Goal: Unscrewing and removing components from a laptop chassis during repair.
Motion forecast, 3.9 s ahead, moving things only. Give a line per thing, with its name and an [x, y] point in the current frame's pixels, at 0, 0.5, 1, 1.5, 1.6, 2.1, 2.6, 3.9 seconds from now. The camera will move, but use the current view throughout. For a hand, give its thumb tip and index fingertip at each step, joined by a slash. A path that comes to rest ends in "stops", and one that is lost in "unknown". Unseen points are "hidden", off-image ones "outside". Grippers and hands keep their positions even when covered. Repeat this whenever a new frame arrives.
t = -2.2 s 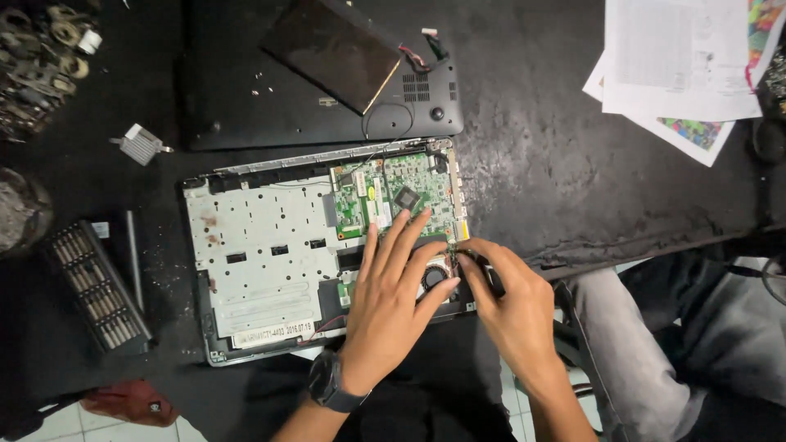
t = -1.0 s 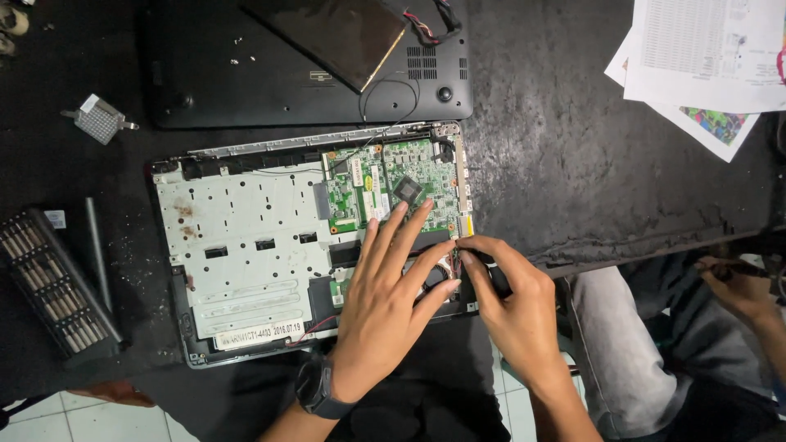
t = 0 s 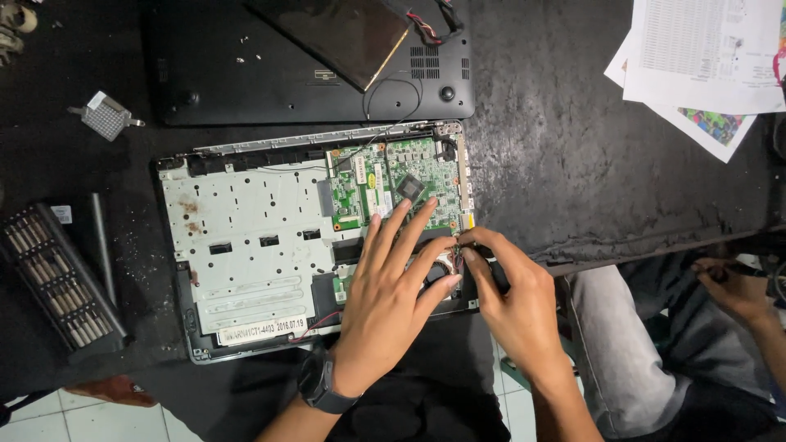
small metal cooling fan: [437, 273] [437, 273] [428, 273] [440, 287] [440, 282] [444, 271] [453, 265] [161, 261]
left hand: [458, 278]/[452, 239] [448, 275]/[441, 239] [325, 341]/[340, 328] [245, 425]/[258, 416] [253, 419]/[260, 411] [265, 400]/[266, 399] [259, 401]/[262, 399] [265, 398]/[269, 394]
right hand: [467, 253]/[459, 240] [472, 256]/[471, 231] [422, 299]/[419, 240] [454, 298]/[454, 264] [447, 287]/[447, 260] [450, 269]/[433, 247] [449, 282]/[426, 242] [160, 239]/[175, 231]

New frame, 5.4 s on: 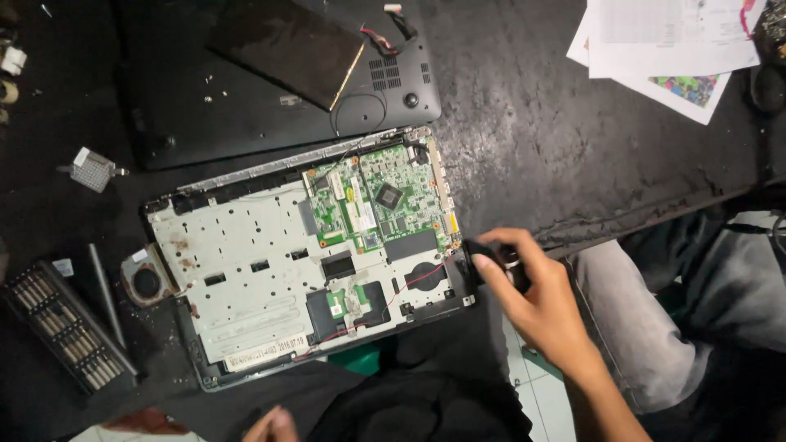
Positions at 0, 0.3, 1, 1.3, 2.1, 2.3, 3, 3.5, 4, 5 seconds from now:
black and white screwdriver: [510, 263] [489, 272] [488, 273] [487, 273] [484, 269] [484, 270] [484, 260] [494, 290] [524, 346] [490, 307]
black speaker assembly with red wire: [430, 311] hidden hidden hidden hidden hidden hidden [457, 292] [447, 369] [433, 267]
left hand: [306, 408]/[290, 396] [457, 325]/[429, 268] [454, 289]/[444, 253] [453, 289]/[444, 252] [453, 291]/[441, 252] [453, 290]/[440, 252] [442, 271]/[446, 263] [431, 286]/[435, 281] [249, 406]/[251, 380] outside
right hand: [481, 262]/[480, 244] [458, 269]/[456, 251] [458, 268]/[454, 251] [457, 267]/[454, 250] [457, 271]/[455, 252] [457, 269]/[453, 249] [459, 269]/[472, 248] [454, 289]/[471, 277] [501, 341]/[517, 353] [478, 297]/[467, 248]

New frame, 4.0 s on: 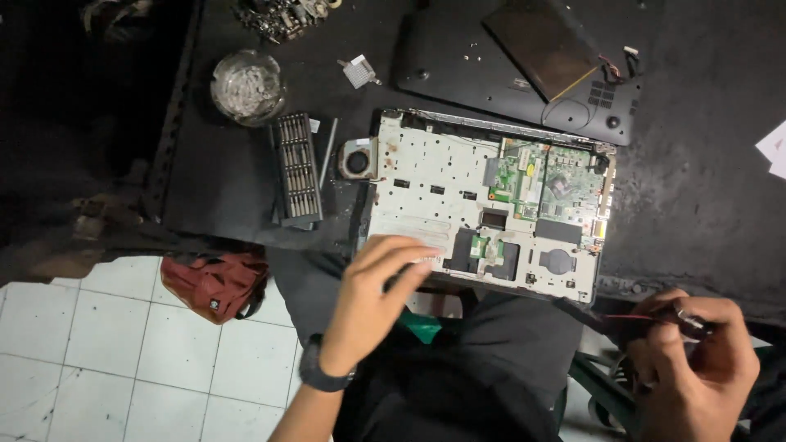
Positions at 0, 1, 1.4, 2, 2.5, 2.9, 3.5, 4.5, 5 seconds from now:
black and white screwdriver: [685, 322] [645, 293] [495, 254] [465, 258] [460, 258] [465, 257] [436, 271] [444, 264] [441, 278]
black speaker assembly with red wire: [596, 319] [585, 258] stops
left hand: [431, 271]/[440, 254] [331, 360]/[327, 360] [335, 361]/[335, 359] [335, 360]/[336, 357] [335, 360]/[336, 357] [334, 361]/[336, 359] [334, 360]/[335, 357] [335, 361]/[337, 361] [337, 346]/[333, 347]
right hand: [665, 311]/[671, 328] [643, 279]/[639, 244] [483, 268]/[517, 207] [453, 261]/[482, 244] [448, 261]/[476, 241] [452, 260]/[482, 242] [433, 284]/[444, 271] [428, 279]/[460, 256] [426, 284]/[459, 265]

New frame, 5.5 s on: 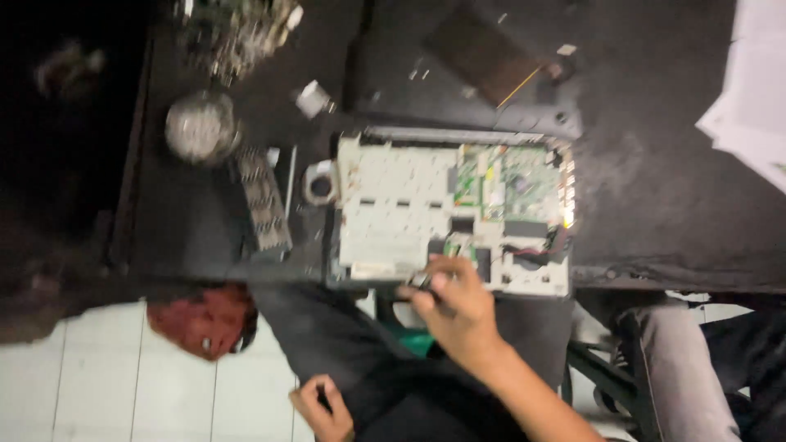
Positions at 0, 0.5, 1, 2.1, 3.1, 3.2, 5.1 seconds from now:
black and white screwdriver: [424, 282] [412, 284] [432, 277] [585, 320] [491, 336] [486, 337] hidden
left hand: [326, 384]/[326, 383] [324, 390]/[326, 385] [325, 391]/[326, 386] [480, 302]/[482, 303] [395, 57]/[401, 29] [391, 67]/[395, 38] [404, 345]/[416, 332]
right hand: [410, 294]/[433, 272] [407, 298]/[426, 282] [422, 289]/[454, 274] [559, 334]/[634, 289] unknown

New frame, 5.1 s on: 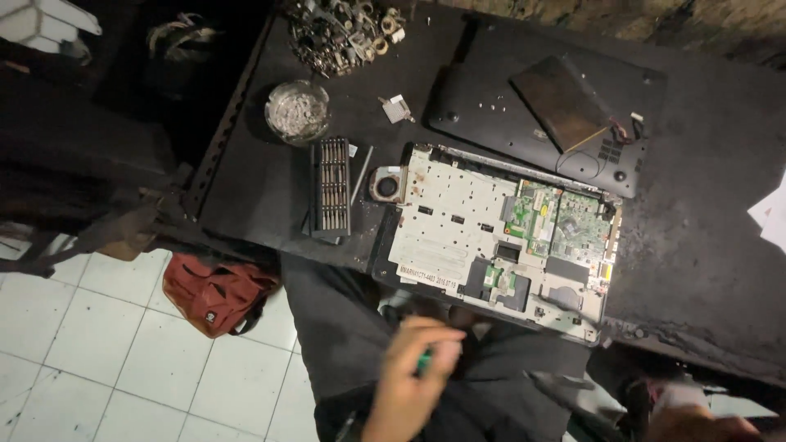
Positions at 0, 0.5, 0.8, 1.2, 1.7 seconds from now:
black speaker assembly with red wire: hidden [579, 417] [572, 329] [422, 370] [354, 182]
left hand: [447, 346]/[458, 337] outside/[608, 431] [501, 375]/[514, 396] [438, 345]/[432, 341] [360, 193]/[406, 143]

